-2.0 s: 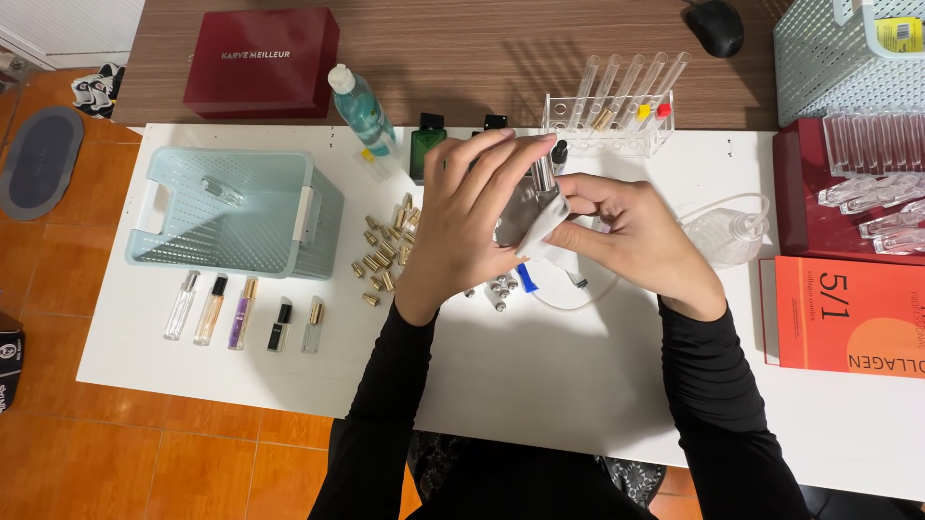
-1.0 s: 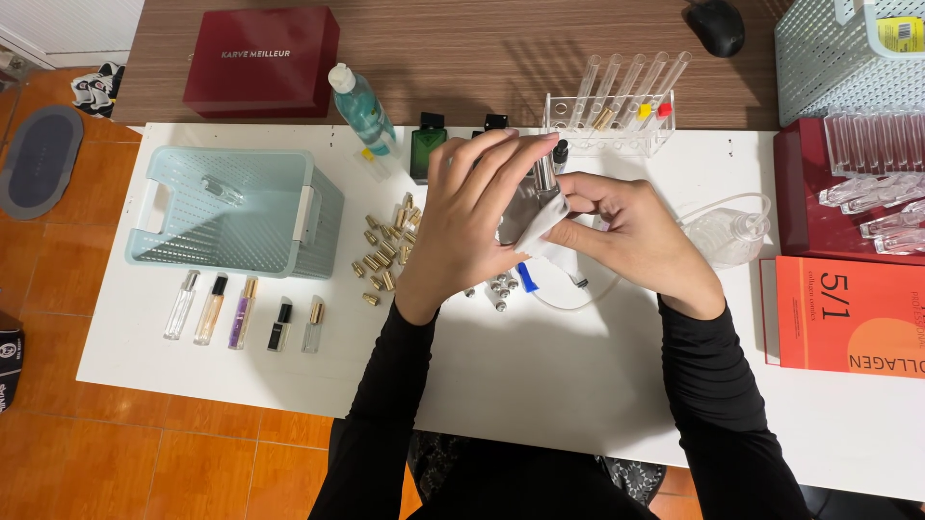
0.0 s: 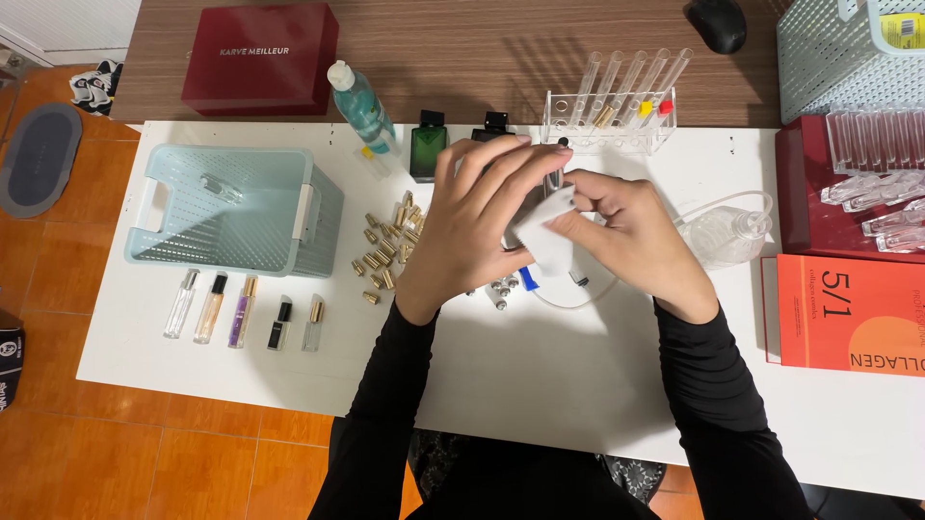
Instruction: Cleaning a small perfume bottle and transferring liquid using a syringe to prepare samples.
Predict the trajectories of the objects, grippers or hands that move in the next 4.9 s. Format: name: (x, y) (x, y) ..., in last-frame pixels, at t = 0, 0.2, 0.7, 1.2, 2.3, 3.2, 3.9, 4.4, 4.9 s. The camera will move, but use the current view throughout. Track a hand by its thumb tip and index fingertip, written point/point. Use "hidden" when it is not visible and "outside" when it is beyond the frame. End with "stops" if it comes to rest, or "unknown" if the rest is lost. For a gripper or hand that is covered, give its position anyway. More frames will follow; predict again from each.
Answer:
left hand: (535, 236)/(557, 154) (544, 238)/(557, 154) (544, 238)/(556, 154) (545, 242)/(555, 155) (556, 240)/(535, 131) (549, 216)/(549, 151) (547, 225)/(556, 157) (550, 254)/(555, 159) (549, 258)/(553, 158)
right hand: (550, 222)/(543, 196) (561, 214)/(548, 191) (563, 209)/(547, 189) (560, 216)/(549, 185) (558, 225)/(533, 176) (545, 231)/(532, 189) (544, 233)/(533, 196) (561, 213)/(546, 187) (554, 224)/(541, 184)

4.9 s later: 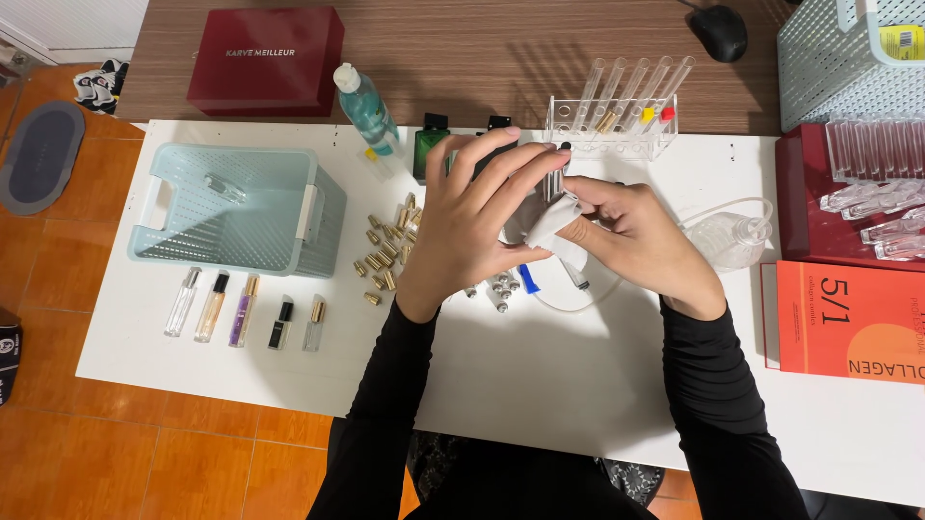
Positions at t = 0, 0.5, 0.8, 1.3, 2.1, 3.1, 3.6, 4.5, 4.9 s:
left hand: (552, 260)/(560, 160) (554, 247)/(566, 158) (553, 256)/(563, 162) (557, 246)/(565, 161) (549, 230)/(541, 133) (551, 239)/(545, 151) (556, 239)/(546, 152) (565, 213)/(550, 147) (561, 249)/(553, 153)
right hand: (558, 226)/(545, 186) (547, 232)/(540, 198) (565, 218)/(555, 199) (565, 233)/(552, 192) (558, 226)/(541, 182) (563, 213)/(550, 206) (568, 212)/(552, 203) (560, 228)/(548, 188) (571, 210)/(553, 197)

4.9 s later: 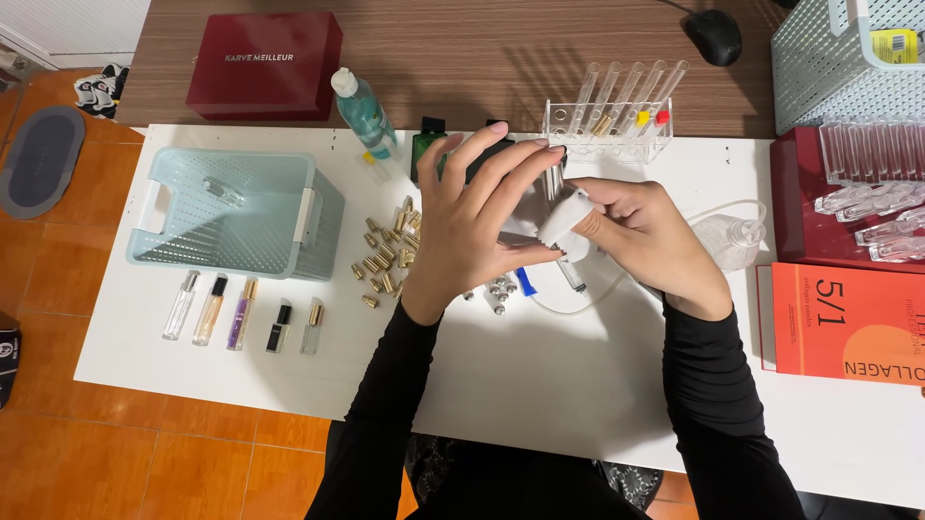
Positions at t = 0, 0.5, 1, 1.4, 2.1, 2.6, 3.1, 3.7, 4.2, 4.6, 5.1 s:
small clear perfume bottle with silver cap: (552, 194) (550, 196) (552, 194) (546, 198) (548, 202) (543, 187) (555, 203) (569, 248) (552, 238) (551, 231) (565, 239)
white wiping cloth: (561, 220) (557, 229) (544, 226) (551, 231) (563, 235) (543, 216) (552, 233) (593, 226) (567, 230) (562, 221) (566, 221)
left hand: (560, 252)/(552, 156) (569, 245)/(547, 154) (553, 238)/(554, 156) (559, 223)/(546, 152) (565, 238)/(546, 153) (547, 240)/(539, 146) (557, 254)/(552, 171) (584, 302)/(578, 192) (564, 278)/(565, 193) (567, 260)/(557, 180) (581, 279)/(570, 186)
right hand: (571, 213)/(552, 200) (564, 229)/(548, 192) (552, 233)/(546, 191) (554, 236)/(541, 186) (572, 241)/(552, 185) (548, 221)/(538, 184) (559, 238)/(550, 207) (590, 212)/(570, 222) (571, 221)/(554, 214) (563, 206)/(582, 192) (567, 220)/(547, 208)

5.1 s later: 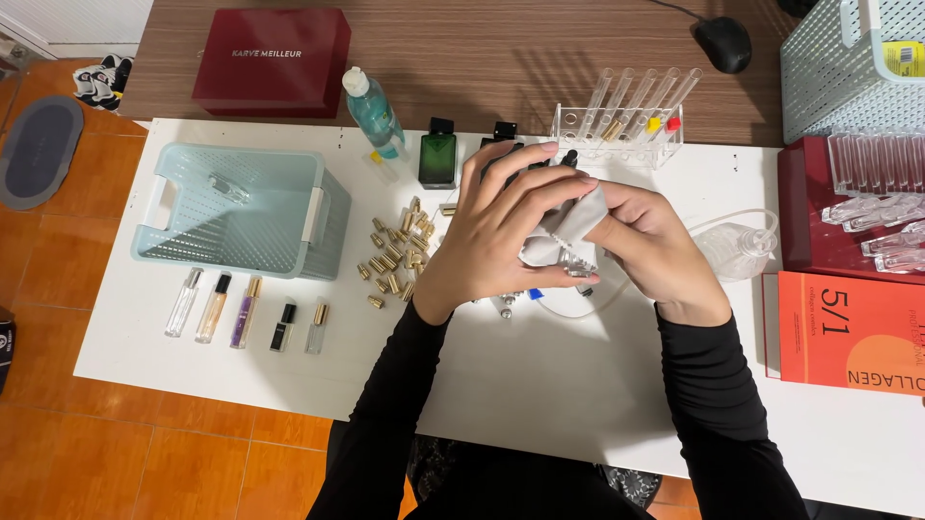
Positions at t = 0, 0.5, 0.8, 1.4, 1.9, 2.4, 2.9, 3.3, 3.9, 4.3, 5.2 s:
small clear perfume bottle with silver cap: (577, 238) (576, 232) (575, 239) (575, 241) (575, 231) (574, 235) (577, 240) (571, 230) (569, 230) (574, 225) (561, 211)
white wiping cloth: (577, 220) (583, 214) (569, 221) (570, 220) (596, 216) (586, 214) (575, 218) (585, 206) (583, 209) (573, 221) (562, 224)
left hand: (592, 279)/(584, 185) (592, 283)/(584, 167) (588, 270)/(585, 180) (589, 275)/(583, 179) (589, 295)/(585, 175) (584, 281)/(580, 182) (590, 271)/(593, 180) (587, 285)/(580, 168) (581, 273)/(578, 175) (584, 276)/(583, 170) (570, 266)/(569, 180)
right hand: (578, 219)/(558, 207) (588, 207)/(569, 196) (573, 220)/(558, 213) (575, 219)/(564, 207) (602, 215)/(586, 214) (588, 212)/(572, 215) (579, 214)/(564, 204) (589, 207)/(572, 204) (586, 207)/(570, 213) (576, 214)/(561, 203) (569, 226)/(558, 222)

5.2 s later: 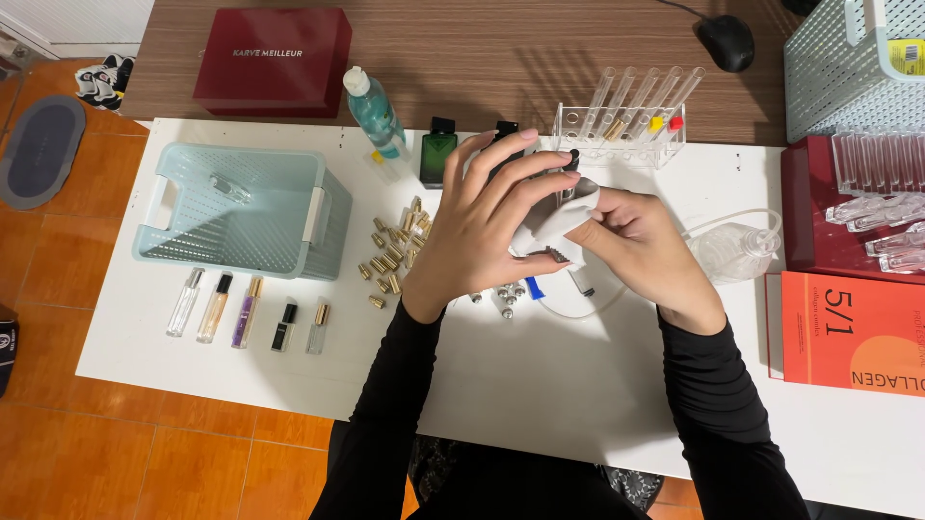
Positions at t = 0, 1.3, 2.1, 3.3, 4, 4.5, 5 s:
left hand: (570, 264)/(568, 178) (562, 264)/(566, 178) (569, 248)/(547, 164) (551, 253)/(561, 172) (553, 261)/(555, 164) (561, 254)/(556, 168) (554, 276)/(565, 177)
right hand: (569, 225)/(558, 220) (564, 223)/(551, 213) (564, 236)/(550, 209) (563, 248)/(549, 219) (558, 240)/(553, 222) (561, 248)/(555, 228) (565, 241)/(560, 221)

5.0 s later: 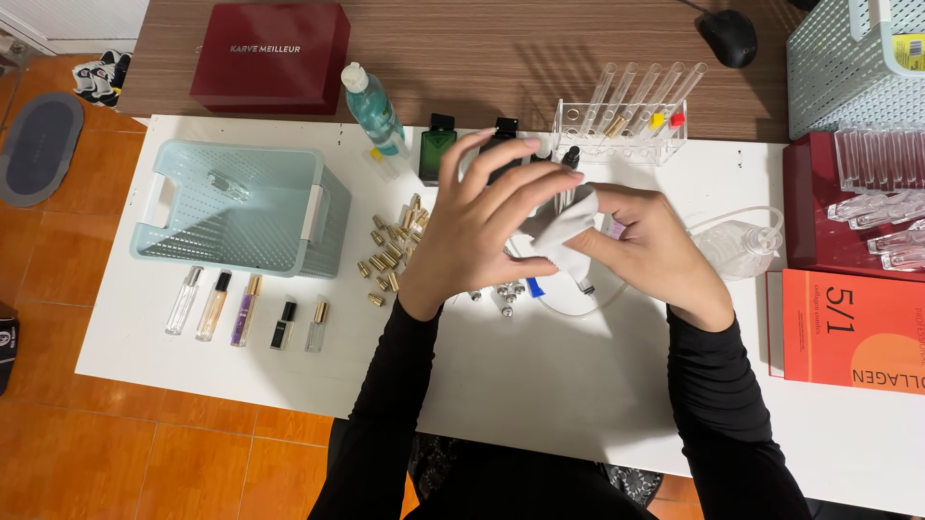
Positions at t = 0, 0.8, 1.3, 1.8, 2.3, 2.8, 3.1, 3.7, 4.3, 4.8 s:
left hand: (556, 275)/(567, 175) (557, 270)/(562, 178) (555, 251)/(554, 168) (554, 267)/(559, 176) (562, 261)/(562, 175) (552, 262)/(561, 179) (558, 251)/(557, 172) (557, 235)/(553, 166) (560, 254)/(558, 170) (563, 262)/(563, 174)

